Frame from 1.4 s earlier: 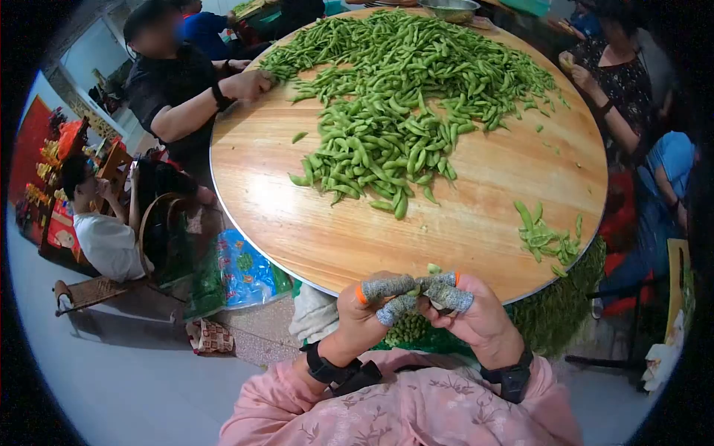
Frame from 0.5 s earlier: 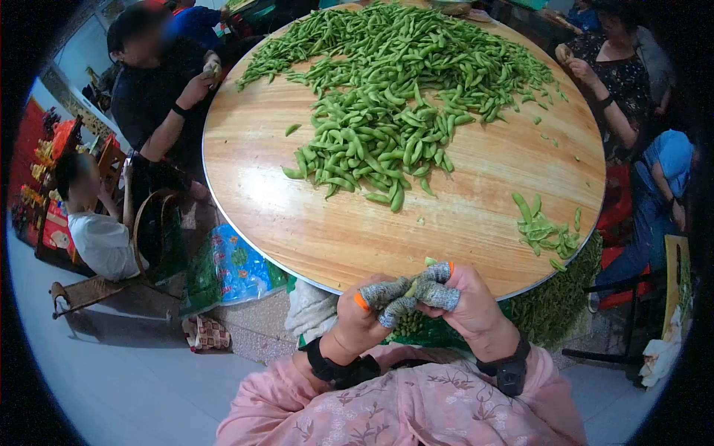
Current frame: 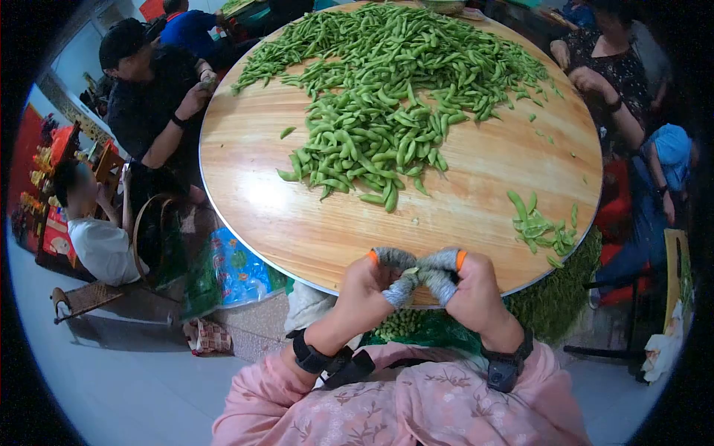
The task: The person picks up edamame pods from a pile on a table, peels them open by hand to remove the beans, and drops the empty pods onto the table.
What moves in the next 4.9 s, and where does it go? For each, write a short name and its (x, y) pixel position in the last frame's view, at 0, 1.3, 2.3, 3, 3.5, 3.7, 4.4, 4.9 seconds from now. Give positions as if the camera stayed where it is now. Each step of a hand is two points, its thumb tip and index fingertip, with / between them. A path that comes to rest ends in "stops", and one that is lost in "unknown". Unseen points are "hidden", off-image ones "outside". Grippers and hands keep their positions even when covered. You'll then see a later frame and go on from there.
green edamame pod: (414, 272) (452, 268) hidden hidden hidden hidden hidden hidden
green edamame pod: (392, 198) (392, 198) (406, 219) (434, 259) (434, 265) (434, 263) (429, 267) (422, 271)
left hand: (416, 276)/(418, 265) (432, 283)/(433, 273) (387, 240)/(382, 231) (416, 279)/(421, 266) (408, 288)/(413, 281) (422, 290)/(423, 284) (415, 260)/(416, 272) (408, 274)/(414, 271)
right hand: (429, 275)/(425, 267) (459, 274)/(455, 266) (495, 266)/(494, 250) (451, 269)/(442, 272) (445, 272)/(439, 276) (441, 274)/(437, 270) (435, 276)/(430, 273) (434, 280)/(429, 277)

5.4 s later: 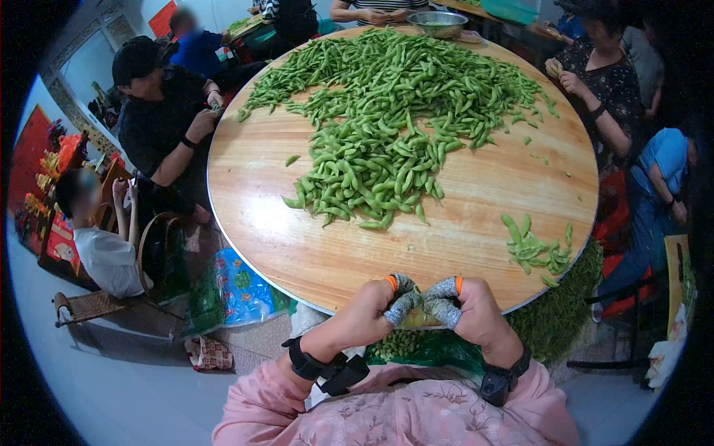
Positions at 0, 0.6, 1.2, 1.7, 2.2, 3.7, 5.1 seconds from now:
green edamame pod: (422, 301) (517, 265) hidden hidden hidden hidden hidden
green edamame pod: (370, 225) (369, 224) (422, 284) (431, 298) (435, 291) (394, 261) (423, 313)
bunch of empty edamame shells: (537, 249) (537, 249) (533, 249) (534, 247) (540, 247) (554, 250) hidden
left hand: (410, 306)/(414, 298) (351, 237)/(353, 228) (418, 288)/(424, 291) (423, 308)/(422, 311) (431, 299)/(431, 303) (388, 267)/(391, 269) (411, 324)/(411, 315)
right hand: (431, 309)/(425, 301) (524, 270)/(524, 258) (545, 264)/(547, 249) (506, 262)/(508, 246) (519, 247)/(515, 239) (507, 261)/(511, 250) (436, 316)/(426, 312)

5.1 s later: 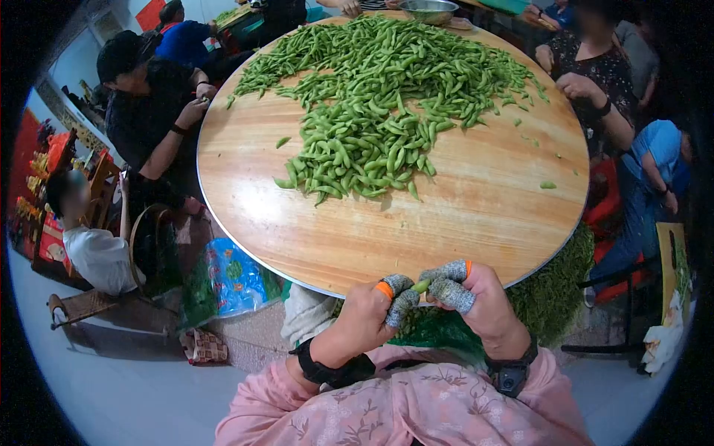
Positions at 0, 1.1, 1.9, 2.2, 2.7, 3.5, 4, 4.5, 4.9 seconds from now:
green edamame pod: (421, 287) (423, 289) (406, 293) (407, 286) (414, 267) (417, 269) (420, 276) stops
left hand: (409, 298)/(409, 290) (417, 291)/(411, 299) (403, 294)/(404, 280) (408, 294)/(409, 278) (401, 275)/(406, 254) (403, 284)/(407, 265) (402, 299)/(402, 284) (401, 307)/(403, 287) (401, 309)/(406, 286)
right hand: (434, 289)/(424, 285) (432, 296)/(425, 284) (428, 287)/(423, 290) (424, 293)/(419, 281) (430, 272)/(425, 268) (430, 281)/(422, 271) (431, 280)/(423, 271) (433, 281)/(423, 275) (431, 283)/(421, 277)

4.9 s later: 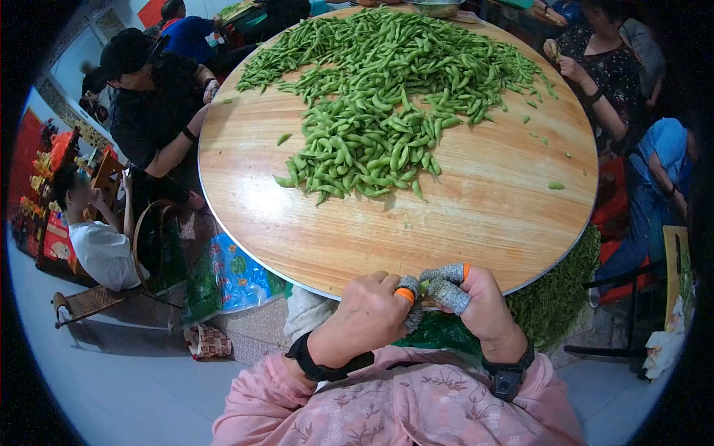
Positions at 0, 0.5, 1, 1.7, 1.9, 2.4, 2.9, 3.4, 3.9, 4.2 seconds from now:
green edamame pod: (424, 287) (425, 291) (425, 300) (536, 255) hidden hidden hidden hidden hidden hidden
green edamame pod: hidden hidden hidden hidden hidden (403, 177) (419, 271) (420, 278) (422, 277) (425, 281)
left hand: (402, 315)/(408, 292) (400, 322)/(410, 296) (411, 302)/(419, 302) (402, 293)/(417, 273) (393, 196)/(381, 192) (402, 174)/(390, 173) (417, 292)/(408, 279) (405, 301)/(408, 283) (393, 298)/(403, 277) (411, 304)/(417, 289)
right hand: (433, 290)/(423, 283) (435, 288)/(428, 290) (433, 303)/(428, 297) (547, 260)/(545, 245) (591, 262)/(597, 249) (489, 272)/(485, 258) (437, 281)/(429, 283) (431, 284)/(424, 281) (431, 283)/(427, 282) (434, 286)/(436, 278)

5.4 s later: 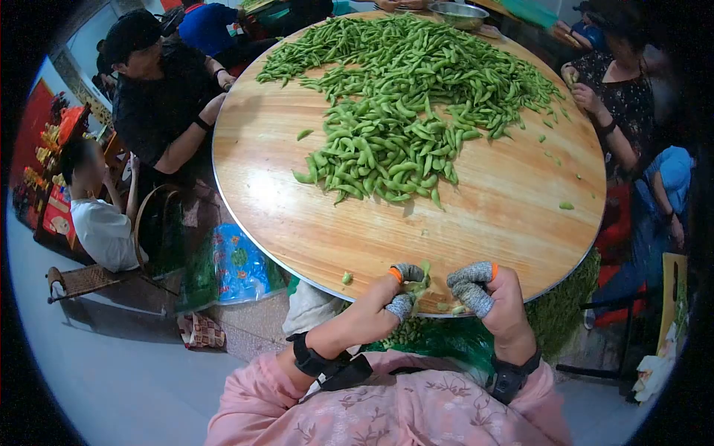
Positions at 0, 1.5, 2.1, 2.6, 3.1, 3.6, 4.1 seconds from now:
green edamame pod: (421, 283) (454, 276) (456, 284) (458, 286) (461, 281) (465, 304) (446, 276)
left hand: (408, 300)/(426, 278) (427, 305)/(437, 291) (436, 319)/(439, 314) (434, 316)/(443, 300) (427, 295)/(434, 296) (431, 282)/(439, 255) (440, 300)/(438, 286)
right hand: (457, 293)/(453, 280) (454, 289)/(446, 280) (451, 296)/(445, 288) (453, 297)/(446, 288) (449, 297)/(443, 288) (461, 314)/(454, 305) (494, 283)/(491, 272)

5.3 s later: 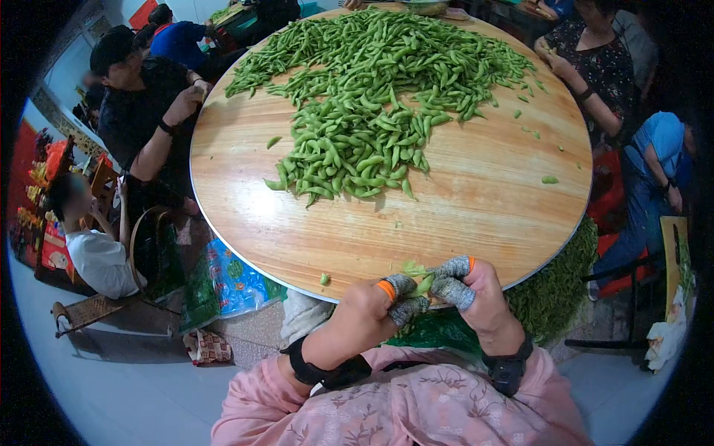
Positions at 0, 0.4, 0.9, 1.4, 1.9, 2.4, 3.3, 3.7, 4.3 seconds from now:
green edamame pod: (423, 283) (418, 276) (409, 276) (399, 273) (523, 226) (573, 225) stops
green edamame pod: hidden hidden hidden hidden hidden hidden (416, 246) (419, 282) (422, 287)
small shelled green bean: (325, 279) (325, 279) (325, 279) (325, 279) (329, 266) (393, 266) hidden hidden hidden
left hand: (411, 310)/(412, 291) (416, 295)/(417, 286) (410, 284)/(412, 287) (399, 287)/(407, 285) (331, 270)/(335, 244) (394, 272)/(402, 255) (413, 256)/(417, 258) (413, 296)/(417, 293) (401, 305)/(409, 278)
right hand: (435, 287)/(429, 282) (430, 287)/(423, 283) (429, 292)/(426, 285) (419, 291)/(411, 286) (538, 234)/(540, 223) (484, 274)/(484, 259) (447, 270)/(440, 256) (432, 287)/(423, 280) (432, 284)/(424, 279)

